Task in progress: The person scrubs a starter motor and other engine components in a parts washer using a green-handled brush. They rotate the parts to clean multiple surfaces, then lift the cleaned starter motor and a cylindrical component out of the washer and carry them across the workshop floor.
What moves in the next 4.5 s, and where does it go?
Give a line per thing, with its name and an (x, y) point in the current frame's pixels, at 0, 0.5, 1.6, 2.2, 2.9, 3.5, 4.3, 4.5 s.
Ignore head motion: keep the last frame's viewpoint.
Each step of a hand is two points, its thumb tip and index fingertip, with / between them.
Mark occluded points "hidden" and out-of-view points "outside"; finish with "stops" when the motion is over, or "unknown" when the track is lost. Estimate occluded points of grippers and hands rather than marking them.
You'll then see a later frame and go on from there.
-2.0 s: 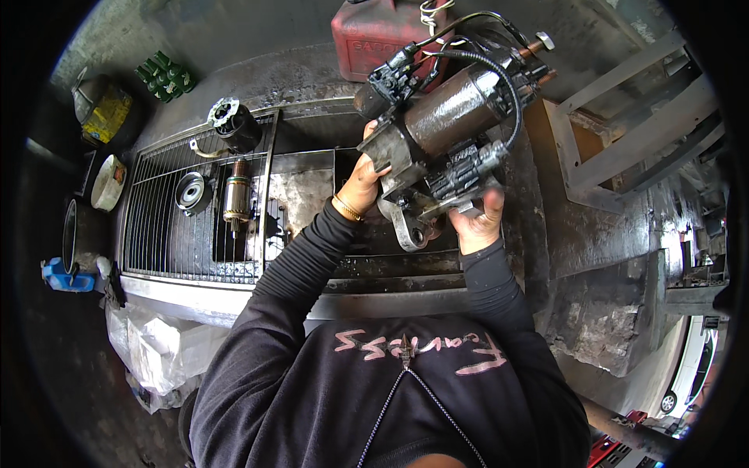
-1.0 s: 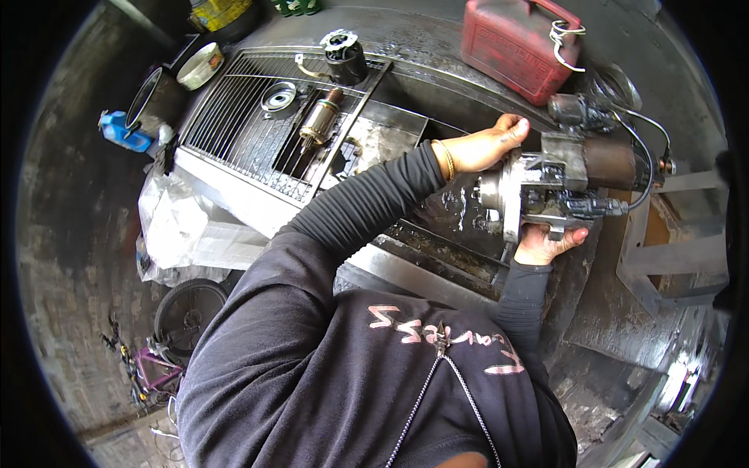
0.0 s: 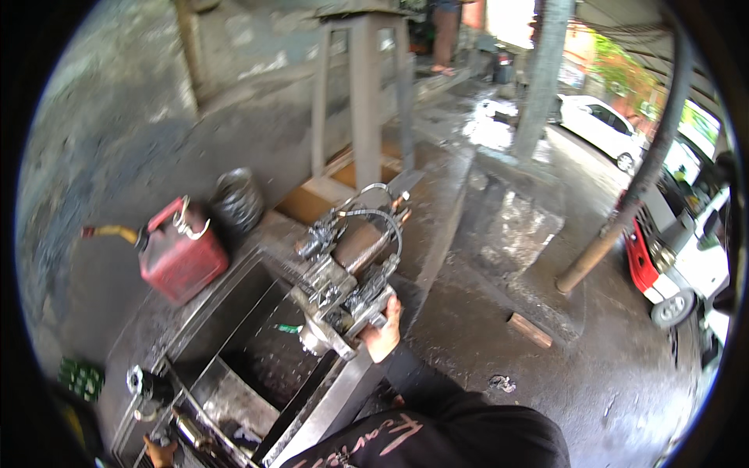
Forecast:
starter motor with cables: (348, 278) (500, 266) (545, 195) (480, 148) (466, 143) (456, 151) (468, 141) (468, 141)
round metal end cap: hidden hidden (448, 179) (449, 154) stops
left hand: (173, 445)/(144, 434) (182, 418)/(155, 403) (445, 194)/(437, 175) (451, 165)/(441, 153) (448, 127)/(445, 132) (432, 144)/(430, 155) (429, 152)/(425, 155) (441, 196)/(435, 203)
right hand: (395, 298)/(371, 284) (523, 299)/(505, 276) (561, 205)/(552, 198) (499, 150)/(487, 151) (480, 144)/(475, 146) (469, 140)/(466, 142) (476, 135)/(473, 131) (459, 154)/(453, 151)

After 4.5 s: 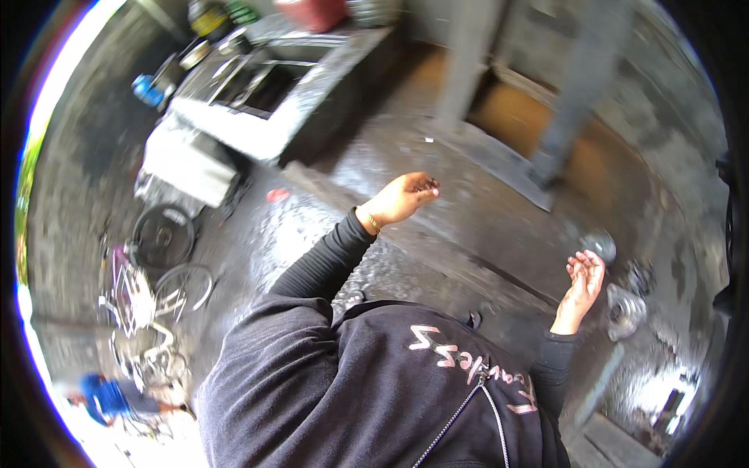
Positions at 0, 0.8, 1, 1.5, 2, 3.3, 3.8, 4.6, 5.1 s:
cylindrical armature with copper end: hidden (218, 72) (218, 72) (227, 69) (232, 72) (229, 156) (313, 178) (439, 168) (432, 189)
black field housing with brush plate: (242, 42) (242, 42) (242, 42) (242, 42) (249, 40) (195, 177) (283, 210) (508, 190) (483, 190)
left hand: (437, 192)/(435, 189) (185, 198)/(187, 195) (185, 158)/(186, 155) (230, 79)/(227, 74) (235, 79)/(237, 75) (240, 174)/(245, 144) (306, 140)/(361, 175) (417, 138)/(480, 162) (398, 160)/(448, 162)
right hand: (578, 262)/(586, 251) (265, 107)/(264, 96) (255, 76)/(257, 66) (240, 57)/(260, 38) (248, 53)/(264, 35) (188, 184)/(202, 170) (257, 224)/(312, 210) (462, 223)/(538, 167) (552, 260)/(583, 234)

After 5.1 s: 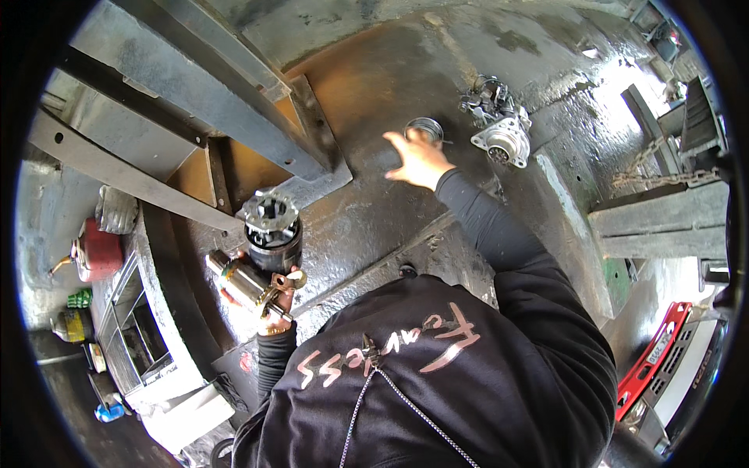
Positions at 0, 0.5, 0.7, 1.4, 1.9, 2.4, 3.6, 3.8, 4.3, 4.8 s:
round metal end cap: (425, 131) (418, 155) (442, 223) outside (185, 461) (190, 457) hidden hidden hidden hidden
cylindrical armature with copper end: (246, 284) (234, 335) (225, 313) (287, 311) (272, 404) (304, 415) (554, 138) (575, 116) (599, 57) (625, 41)
black field housing with brush plate: (273, 234) (244, 283) (246, 265) (348, 372) outside outside (625, 151) (627, 118) (618, 57) (633, 43)
left hand: (216, 294)/(236, 253) (209, 345)/(220, 305) (199, 322)/(215, 286) (268, 290)/(321, 315) (274, 394)/(315, 432) (308, 397)/(344, 433) (530, 97)/(564, 127) (549, 74)/(578, 99) (584, 38)/(596, 50) (616, 26)/(619, 36)
right hand: (389, 181)/(384, 135) (420, 171)/(409, 145) (440, 238)/(436, 204) (303, 466)/outside (192, 451)/(196, 466) (197, 448)/(200, 461) (576, 438)/(590, 444) (623, 372)/(634, 375) (664, 275)/(670, 277) (687, 203)/(691, 203)

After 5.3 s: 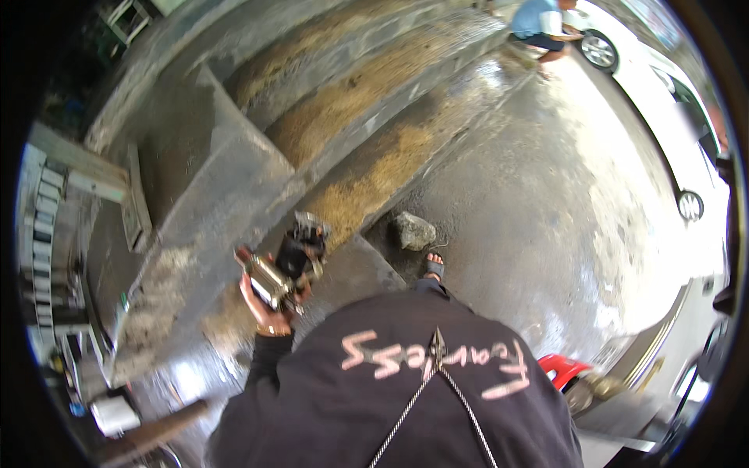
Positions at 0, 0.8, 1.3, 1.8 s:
round metal end cap: hidden (566, 110) outside outside
cylindrical armature with copper end: (268, 280) (291, 79) outside outside
black field housing with brush plate: (301, 246) (314, 72) outside outside
left hand: (240, 274)/(270, 256) (265, 78)/(288, 75) outside outside
right hand: (513, 378)/(534, 372) (561, 114)/(564, 103) outside outside

